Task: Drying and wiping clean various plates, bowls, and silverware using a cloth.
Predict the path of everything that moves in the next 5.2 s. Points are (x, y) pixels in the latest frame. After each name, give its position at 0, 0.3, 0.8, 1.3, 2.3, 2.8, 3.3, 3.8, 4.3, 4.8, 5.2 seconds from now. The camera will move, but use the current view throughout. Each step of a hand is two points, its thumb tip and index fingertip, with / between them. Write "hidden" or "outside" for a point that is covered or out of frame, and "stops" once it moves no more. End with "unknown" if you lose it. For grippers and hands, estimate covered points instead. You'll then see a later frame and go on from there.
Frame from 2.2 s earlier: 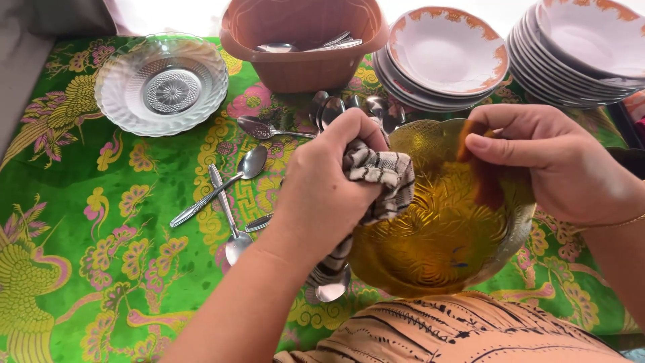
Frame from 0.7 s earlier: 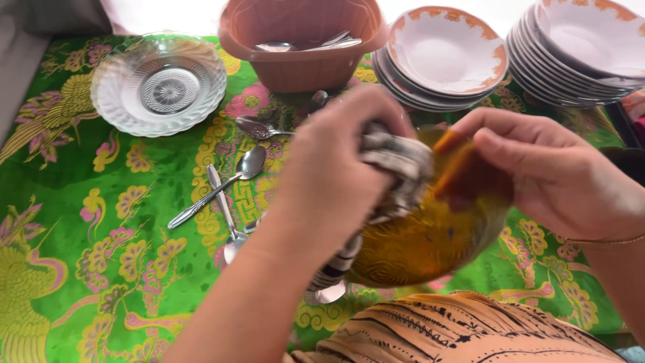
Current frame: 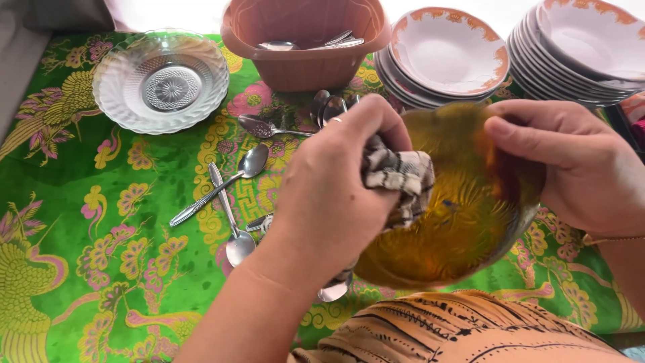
checkered cloth: (398, 184) (411, 177) (428, 186) (392, 177) (383, 183) (434, 165) (445, 152) (447, 162) (424, 149) (385, 180) (338, 173)
amber glass plate: (443, 197) (427, 207) (432, 209) (427, 199) (435, 197) (431, 215) (444, 217) (454, 203) (441, 189) (445, 193) (405, 157)
left hand: (400, 179)/(403, 155) (404, 166)/(421, 149) (417, 171)/(428, 150) (396, 156)/(388, 145) (373, 156)/(389, 127) (417, 153)/(440, 121) (437, 146)/(430, 68) (429, 152)/(416, 128) (413, 134)/(406, 97) (398, 153)/(372, 138) (330, 132)/(333, 106)
right hand: (497, 133)/(465, 133) (463, 152)/(445, 159) (446, 158)/(418, 158) (466, 123)/(433, 125) (497, 99)/(450, 128) (465, 145)/(423, 146) (470, 165)/(441, 164) (469, 131)/(435, 156) (476, 136)/(436, 135) (482, 127)/(459, 139) (479, 115)/(448, 116)

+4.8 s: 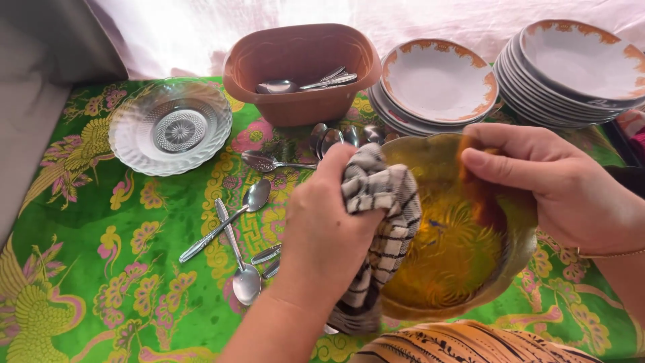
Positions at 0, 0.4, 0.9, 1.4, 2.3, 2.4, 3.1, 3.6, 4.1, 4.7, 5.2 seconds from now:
checkered cloth: (383, 217) (336, 212) (385, 225) (347, 207) (347, 221) (351, 223) (385, 213) (402, 205) (409, 219) (428, 219) (386, 221)
amber glass plate: (443, 227) (401, 192) (440, 229) (414, 183) (417, 196) (413, 188) (429, 221) (428, 234) (448, 233) (448, 238) (434, 225)
left hand: (393, 191)/(368, 176) (326, 173)/(329, 148) (390, 214)/(377, 186) (328, 153)/(338, 132) (320, 167)/(333, 138) (331, 171)/(344, 143) (384, 179)/(378, 160) (401, 185)/(379, 161) (412, 191)/(397, 173) (423, 201)/(406, 175) (390, 178)/(388, 160)
right hand: (476, 158)/(456, 170) (473, 148)/(442, 149) (486, 156)/(468, 177) (494, 136)/(453, 134) (495, 132)/(457, 145) (489, 133)/(458, 138) (453, 155)/(432, 176) (436, 160)/(423, 201) (446, 151)/(430, 181) (456, 169)/(420, 189) (472, 154)/(442, 188)

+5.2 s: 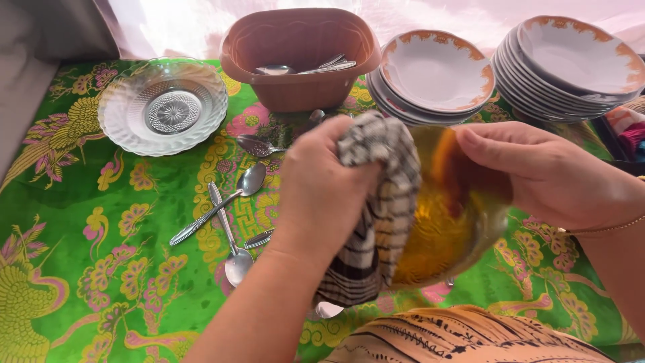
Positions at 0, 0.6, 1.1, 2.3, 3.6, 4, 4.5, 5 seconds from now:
checkered cloth: (381, 202) (430, 187) (404, 203) (354, 197) (309, 202) (287, 196) stops
amber glass plate: (428, 207) (443, 207) (435, 229) (425, 187) (350, 143) (168, 69) (150, 111) (149, 95)
left hand: (386, 158)/(385, 141) (423, 163)/(414, 130) (409, 173)/(400, 138) (338, 124)/(355, 119) (266, 129)/(272, 135) (204, 109)/(230, 104) (145, 116)/(177, 113) (131, 102)/(138, 108)
right hand: (467, 136)/(437, 171) (468, 152)/(428, 152) (456, 183)/(417, 186) (484, 137)/(456, 167) (474, 82)/(437, 124) (298, 114)/(295, 101) (258, 110)/(269, 74) (232, 95)/(235, 76)

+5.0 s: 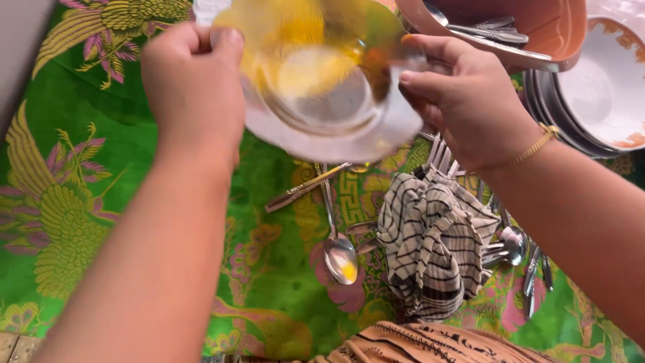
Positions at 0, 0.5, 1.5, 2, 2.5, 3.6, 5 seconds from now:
checkered cloth: (433, 242) (433, 242) (433, 242) (433, 242) (433, 242) (433, 242) (608, 290)
amber glass plate: (317, 71) (268, 41) (298, 39) outside stops
amber glass plate: outside outside outside outside (615, 180) (587, 177) (524, 206)
left hand: (229, 39)/(237, 52) (202, 6)/(203, 10) (218, 27)/(207, 22) (414, 152)/(416, 101) (605, 203)/(589, 180) (583, 215)/(563, 175) outside
right hand: (408, 84)/(405, 41) (350, 73)/(356, 34) (369, 88)/(379, 46) (508, 187)/(490, 156) outside outside outside

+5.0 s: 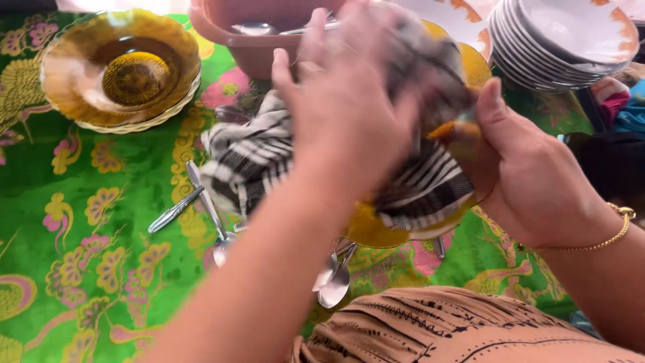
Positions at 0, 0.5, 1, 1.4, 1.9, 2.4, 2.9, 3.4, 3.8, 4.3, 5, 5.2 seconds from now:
checkered cloth: (403, 141) (307, 160) (299, 173) (338, 158) (263, 145) (266, 157) (243, 137) (261, 168) (350, 186) (239, 173) (374, 105) (425, 154)
amber glass plate: (413, 136) (402, 126) (393, 144) (395, 189) (393, 182) (401, 171) (393, 167) (401, 181) (420, 181) (406, 156) (402, 181) (424, 188)
left hand: (433, 79)/(391, 10) (367, 112)/(385, 49) (397, 136)/(410, 111) (346, 107)/(346, 73) (364, 110)/(389, 67) (388, 114)/(388, 84) (385, 95)/(397, 43) (392, 113)/(391, 96) (371, 150)/(368, 96) (358, 90)/(385, 32) outside/(304, 1) (435, 95)/(477, 35)
right hand: (494, 84)/(424, 91) (500, 74)/(428, 93) (466, 104)/(415, 115) (443, 160)/(409, 137) (432, 154)/(408, 136) (434, 148)/(409, 121) (434, 178)/(409, 121) (440, 159)/(405, 123) (449, 144)/(420, 131) (444, 148)/(420, 106) (435, 153)/(419, 124) (456, 146)/(440, 83)

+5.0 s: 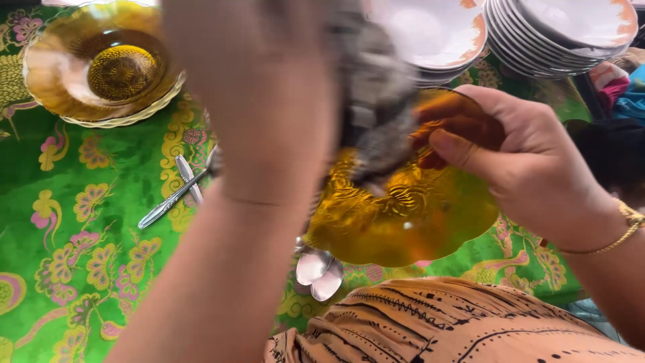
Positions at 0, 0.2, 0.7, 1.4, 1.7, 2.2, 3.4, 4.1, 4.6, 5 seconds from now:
checkered cloth: (368, 101) (425, 151) (267, 162) (339, 133) (393, 165) (390, 149) (357, 156) (387, 184) (268, 180) (378, 194)
amber glass plate: (401, 179) (424, 186) (421, 180) (390, 130) (423, 172) (424, 164) (398, 157) (427, 177) (412, 195) (443, 169)
left hand: outside (434, 88)/(476, 22) (418, 92)/(522, 20) (333, 85)/outside (389, 86)/(415, 15) (366, 105)/outside (330, 122)/(341, 4) (387, 121)/(432, 47) (423, 127)/(471, 60) (367, 136)/(400, 66)
right hand: (436, 148)/(418, 119) (458, 140)/(439, 75) (456, 145)/(430, 123) (451, 142)/(426, 92) (447, 137)/(428, 108) (457, 122)/(428, 80) (452, 143)/(424, 118) (443, 136)/(418, 113) (444, 173)/(418, 149) (458, 135)/(434, 120)

